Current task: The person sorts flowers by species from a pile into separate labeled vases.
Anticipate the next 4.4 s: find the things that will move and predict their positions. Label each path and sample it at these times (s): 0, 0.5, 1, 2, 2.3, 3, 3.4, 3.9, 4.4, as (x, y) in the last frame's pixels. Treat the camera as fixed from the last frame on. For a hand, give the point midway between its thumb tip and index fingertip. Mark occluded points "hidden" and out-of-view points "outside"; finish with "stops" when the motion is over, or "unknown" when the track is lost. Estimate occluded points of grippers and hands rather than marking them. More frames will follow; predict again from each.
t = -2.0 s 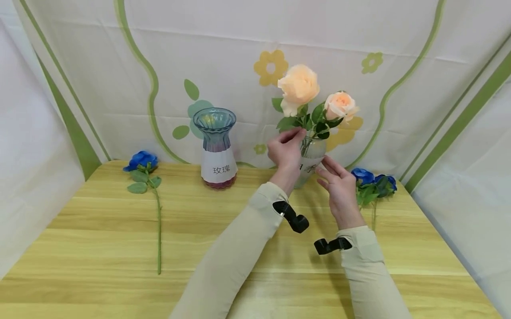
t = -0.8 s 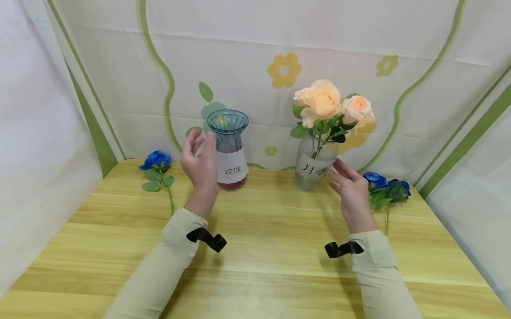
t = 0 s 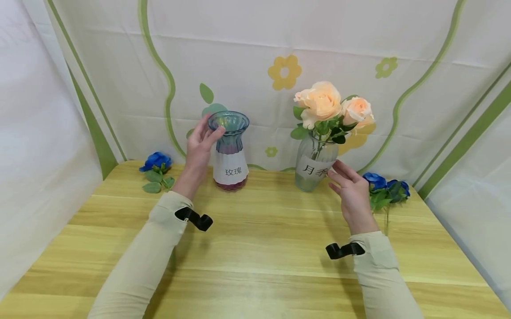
dark blue rose: (392, 203) (392, 203) (392, 203) (390, 212) (390, 213) (406, 203) (419, 195) (405, 202) (375, 192)
right hand: (336, 165) (360, 174) (396, 194) (387, 221) (387, 221) unknown

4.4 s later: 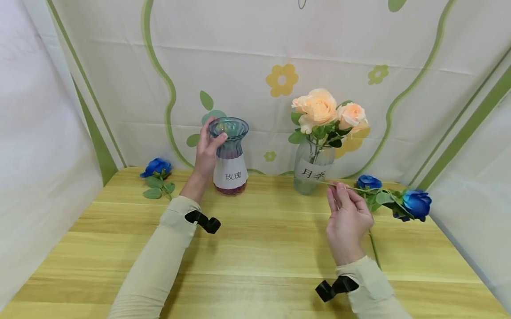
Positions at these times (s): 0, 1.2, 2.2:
dark blue rose: (370, 191) (342, 168) (315, 144)
right hand: (345, 185) (320, 156) (288, 139)

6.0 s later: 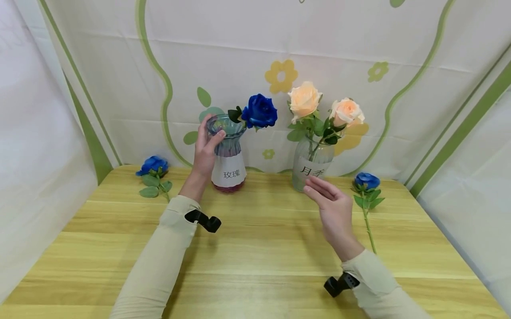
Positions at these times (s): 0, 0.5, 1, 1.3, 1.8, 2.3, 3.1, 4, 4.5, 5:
blue rose: (367, 222) (367, 222) (367, 222) (367, 222) (370, 225) (368, 225) (375, 202) (389, 180) (373, 175) (340, 168)
right hand: (310, 182) (356, 197) (377, 217) (376, 219) (372, 220) (370, 219) (374, 199) (366, 174) (346, 165) (320, 158)

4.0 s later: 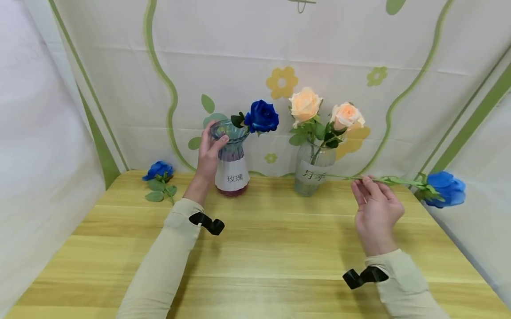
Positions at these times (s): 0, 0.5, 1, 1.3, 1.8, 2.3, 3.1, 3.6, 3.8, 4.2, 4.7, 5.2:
blue rose: (387, 181) (369, 176) (337, 169) (321, 162) (313, 148) (305, 140) (294, 135) (290, 129) (281, 125) (271, 119) (254, 126) (254, 125)
right hand: (367, 176) (347, 168) (320, 160) (304, 152) (295, 139) (284, 135) (274, 131) (269, 126) (259, 126) (250, 126) (245, 133) (251, 161)

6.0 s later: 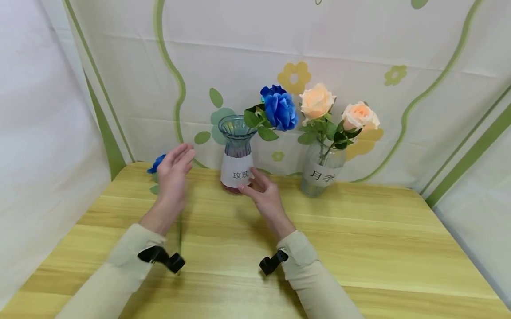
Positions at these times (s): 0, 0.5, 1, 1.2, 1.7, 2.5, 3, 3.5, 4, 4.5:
blue rose: (178, 214) (178, 214) (179, 207) (180, 207) (186, 200) (171, 151) (159, 132) (148, 114) (145, 109) (156, 94)
left hand: (188, 146) (164, 193) (177, 204) (179, 206) (183, 199) (178, 151) (166, 128) (162, 109) (172, 108) (188, 102)

